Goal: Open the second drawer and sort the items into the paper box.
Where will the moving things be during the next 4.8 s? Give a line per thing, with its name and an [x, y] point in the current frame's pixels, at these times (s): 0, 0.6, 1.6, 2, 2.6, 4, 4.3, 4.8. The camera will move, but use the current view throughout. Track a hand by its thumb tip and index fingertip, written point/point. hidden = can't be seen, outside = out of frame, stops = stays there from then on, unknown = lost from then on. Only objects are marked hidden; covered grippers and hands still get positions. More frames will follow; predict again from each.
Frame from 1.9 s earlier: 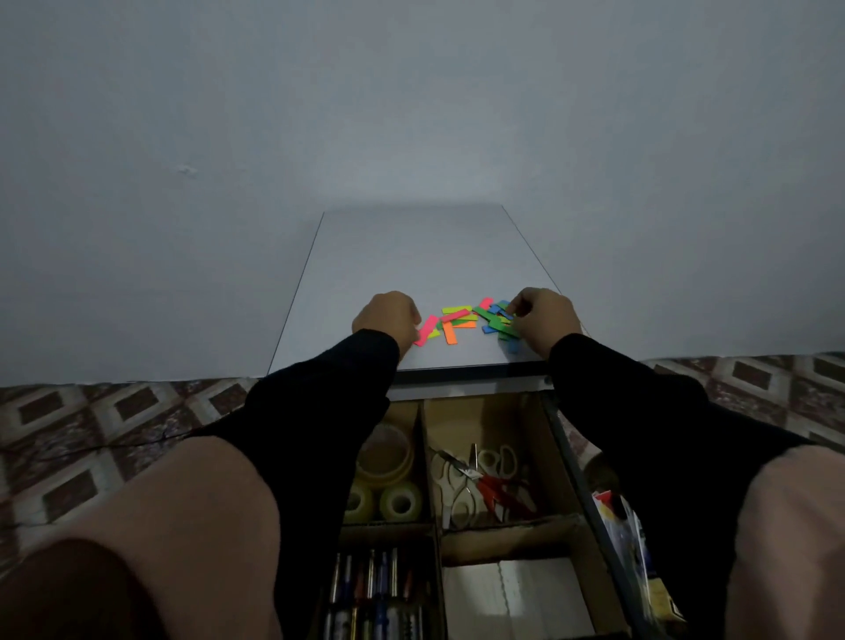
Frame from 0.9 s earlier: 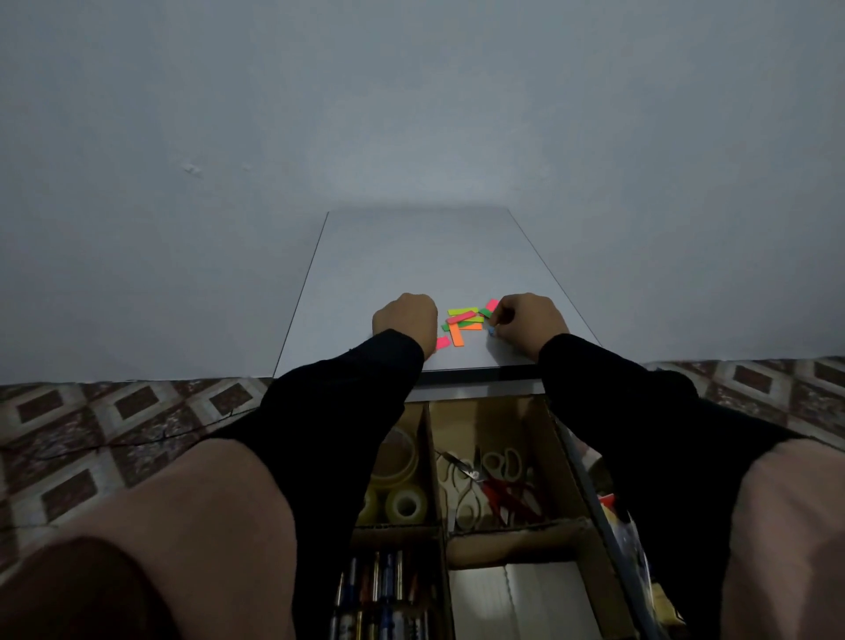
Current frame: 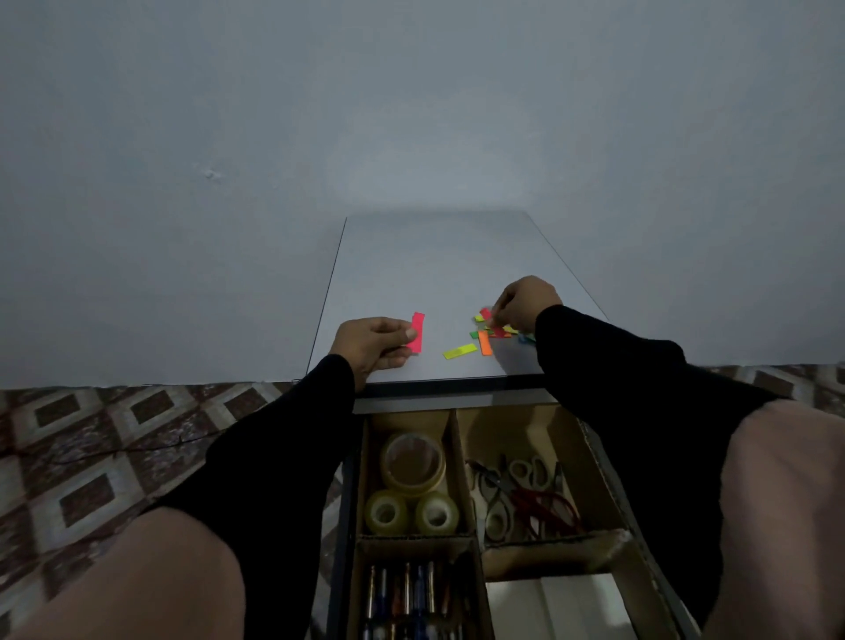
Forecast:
pink sticky note strip: [416, 333] [417, 337] [415, 354] [436, 429] [446, 527] [461, 556] [476, 539] [507, 584]
pink sticky note strip: [492, 325] [477, 340] [508, 350] [521, 443] [502, 611] [497, 617] stops
left hand: [414, 334]/[413, 330] [414, 338]/[412, 332] [417, 355]/[414, 351] [433, 436]/[435, 426] [441, 535]/[442, 522] [459, 559]/[460, 554] [476, 547]/[477, 540] [417, 523]/[419, 515]
right hand: [489, 317]/[498, 316] [480, 343]/[497, 334] [514, 356]/[518, 347] [520, 444]/[529, 434] [514, 595]/[514, 574] [510, 579]/[509, 597] [488, 536]/[488, 537] [514, 585]/[521, 582]

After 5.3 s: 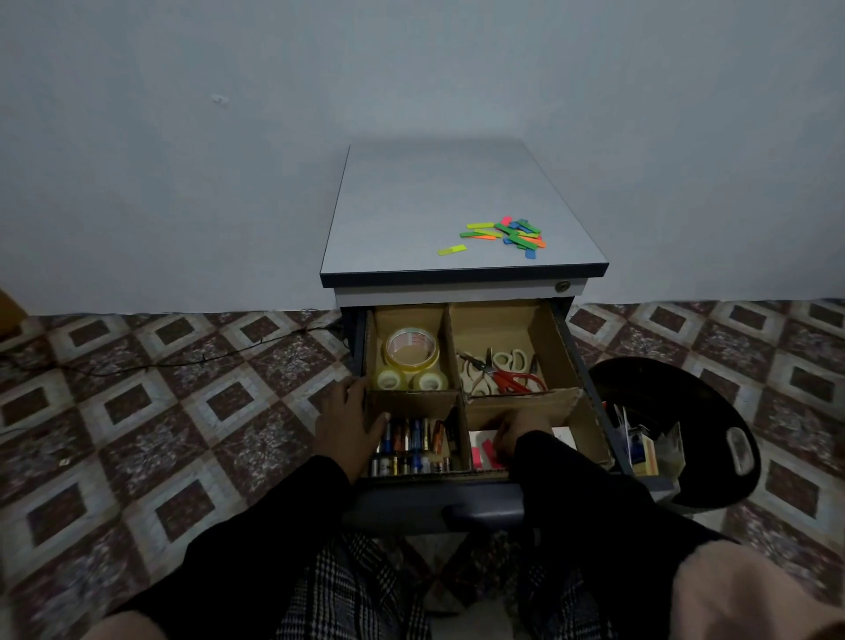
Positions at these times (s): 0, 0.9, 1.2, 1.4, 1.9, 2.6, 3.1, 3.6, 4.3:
yellow sticky note strip: [453, 249] [453, 249] [453, 249] [453, 249] [452, 248] [452, 246] [447, 242] [450, 242] [493, 239]
green sticky note strip: hidden hidden hidden hidden hidden [519, 215] [511, 224] [507, 251] [531, 211]
left hand: [386, 409]/[365, 378] [389, 402]/[378, 373] [430, 344]/[428, 331] [454, 298]/[455, 284] [443, 247]/[458, 238] [448, 251]/[445, 248] [444, 246]/[444, 240] [446, 246]/[445, 242] [483, 233]/[486, 228]
right hand: [489, 439]/[494, 428] [504, 436]/[495, 444] [533, 357]/[533, 360] [546, 299]/[544, 301] [527, 236]/[531, 233] [531, 220]/[525, 223] [523, 236]/[520, 231] [512, 243]/[506, 244] [535, 223]/[537, 216]

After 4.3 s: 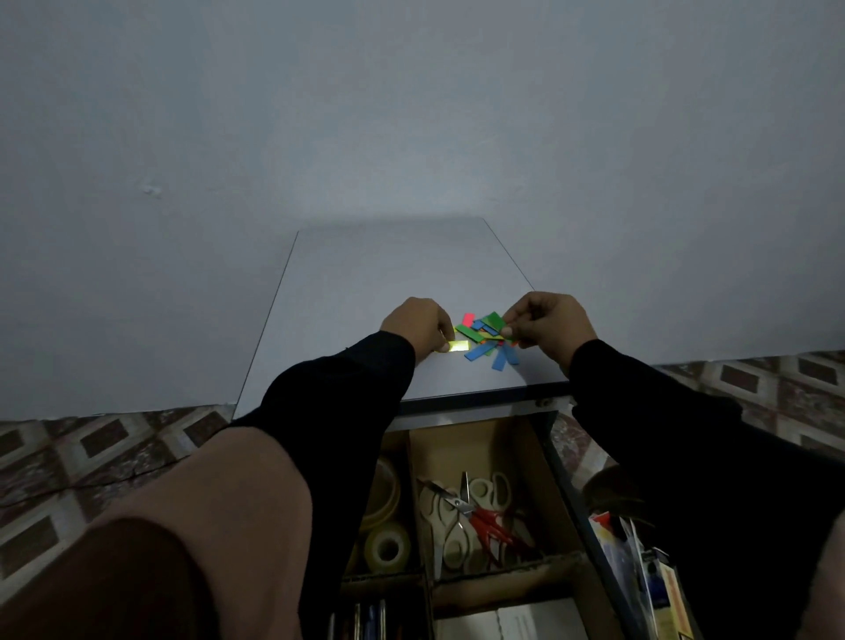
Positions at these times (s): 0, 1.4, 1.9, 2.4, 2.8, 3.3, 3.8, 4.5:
yellow sticky note strip: [457, 346] [414, 466] [380, 583] [380, 592] [411, 601] [438, 585] [493, 621] [486, 634]
green sticky note strip: [496, 323] [479, 486] [482, 608] [479, 639] outside stops
left hand: [444, 341]/[447, 333] [393, 487]/[398, 478] [364, 614]/[362, 616] [363, 628]/[366, 612] outside/[399, 629] [433, 626]/[437, 623] outside/[345, 577] [355, 638]/[353, 566]
right hand: [503, 332]/[505, 326] [490, 490]/[495, 487] [496, 613]/[496, 571] [494, 572]/[495, 545] outside/[472, 602] [436, 609]/[450, 602] [504, 626]/[492, 632] outside/[477, 635]

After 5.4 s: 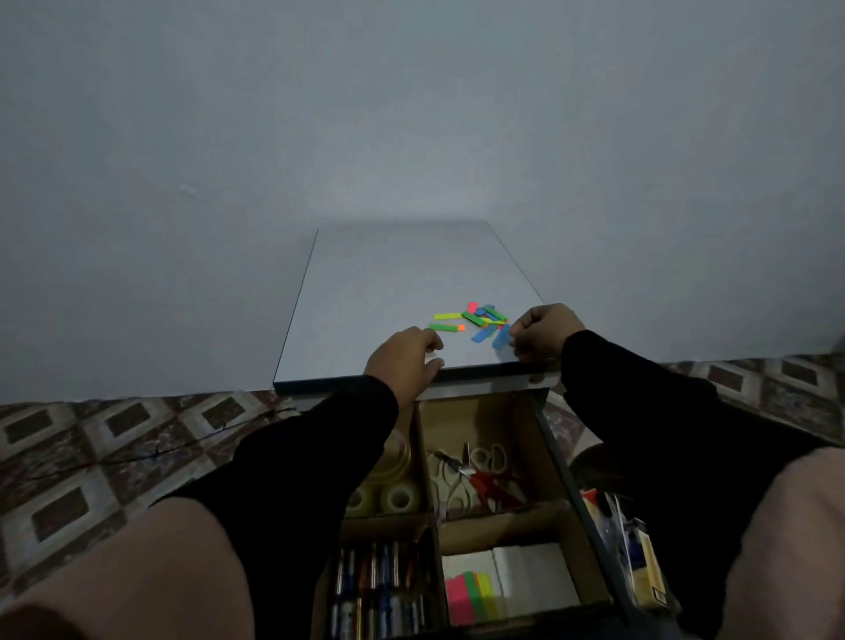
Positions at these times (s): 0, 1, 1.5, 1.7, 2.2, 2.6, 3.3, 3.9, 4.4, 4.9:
green sticky note strip: [444, 327] [401, 338] [410, 343] [410, 340] [426, 342] [424, 338] [419, 341] [414, 337] [407, 334] [408, 345]
green sticky note strip: [496, 314] [462, 325] [450, 322] [455, 311] [455, 313] [454, 335] [463, 342] [464, 329] [463, 309] [458, 314]
left hand: [441, 353]/[438, 339] [403, 339]/[394, 334] [408, 341]/[408, 332] [407, 340]/[406, 336] [424, 342]/[420, 336] [421, 339]/[411, 329] [408, 334]/[403, 332] [399, 326]/[406, 327] [393, 324]/[396, 328] [398, 351]/[400, 350]
right hand: [520, 343]/[519, 340] [476, 328]/[461, 319] [464, 320]/[457, 320] [472, 311]/[467, 310] [463, 316]/[460, 311] [465, 331]/[454, 325] [468, 329]/[458, 327] [474, 318]/[466, 317] [475, 303]/[471, 306] [461, 323]/[471, 316]

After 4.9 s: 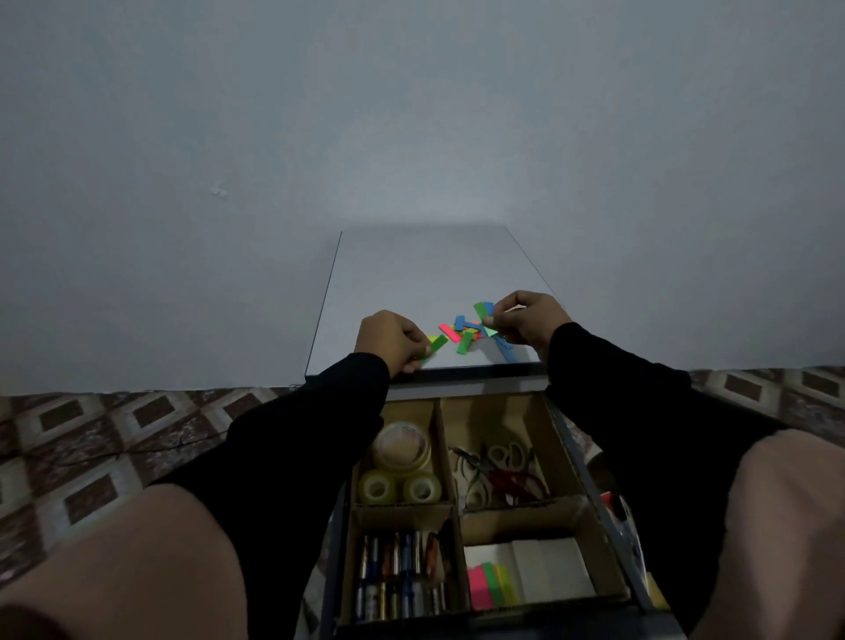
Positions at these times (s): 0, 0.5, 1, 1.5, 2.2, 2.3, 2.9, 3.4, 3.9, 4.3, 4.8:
green sticky note strip: [434, 346] [441, 434] [427, 513] [462, 532] [495, 528] [511, 538] [530, 576] [527, 577] stops
green sticky note strip: [485, 317] [505, 437] [520, 564] [514, 573] [516, 581] stops
left hand: [424, 351]/[426, 351] [435, 439]/[434, 436] [422, 518]/[423, 515] [454, 536]/[453, 534] [490, 525]/[487, 527] [470, 519]/[467, 519] [416, 557]/[417, 530] [416, 561]/[418, 533] [430, 468]/[437, 462] [449, 357]/[450, 359] [470, 339]/[458, 321]
right hand: [485, 326]/[496, 319] [508, 438]/[514, 434] [528, 561]/[527, 546] [535, 531]/[528, 511] [498, 531]/[508, 528] [517, 539]/[523, 536] [540, 556]/[530, 550] [540, 557]/[537, 557] [535, 456]/[536, 463] [519, 349]/[518, 350] [494, 325]/[500, 323]

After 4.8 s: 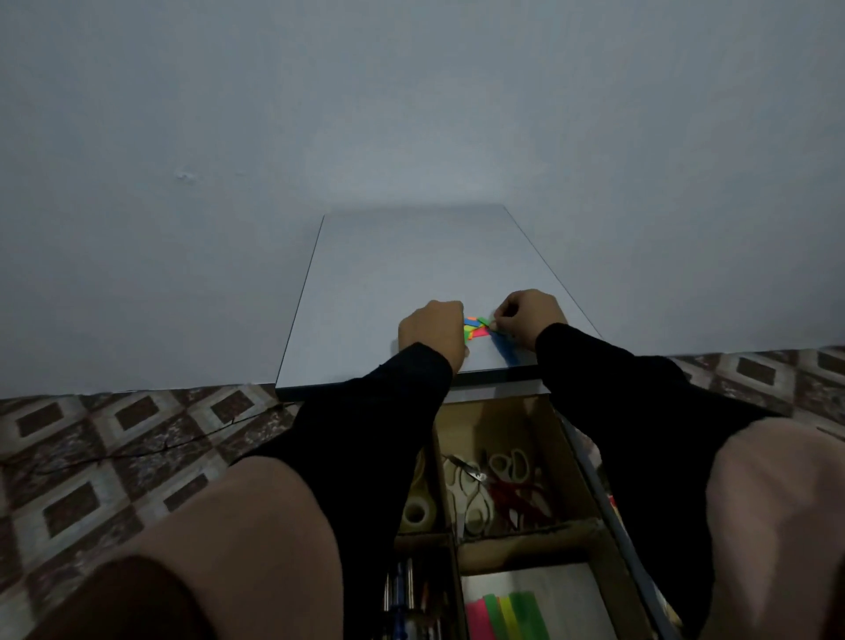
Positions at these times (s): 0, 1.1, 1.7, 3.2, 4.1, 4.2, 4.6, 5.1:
green sticky note strip: [490, 323] [503, 320] [495, 335] [522, 451] [544, 599] [545, 604] [546, 611] outside
green sticky note strip with pink underside: hidden [443, 334] [445, 332] [432, 431] [436, 534] [444, 540] [475, 560] [486, 538]
left hand: [464, 338]/[451, 317] [433, 329]/[437, 317] [429, 318]/[432, 318] [410, 438]/[412, 438] [417, 548]/[417, 546] [425, 556]/[426, 553] [460, 575]/[460, 579] [486, 555]/[480, 557]
right hand: [492, 320]/[498, 316] [513, 322]/[513, 324] [498, 325]/[509, 321] [528, 441]/[532, 439] [557, 578]/[555, 567] [557, 573]/[555, 565] [552, 577]/[553, 569] [496, 543]/[506, 546]

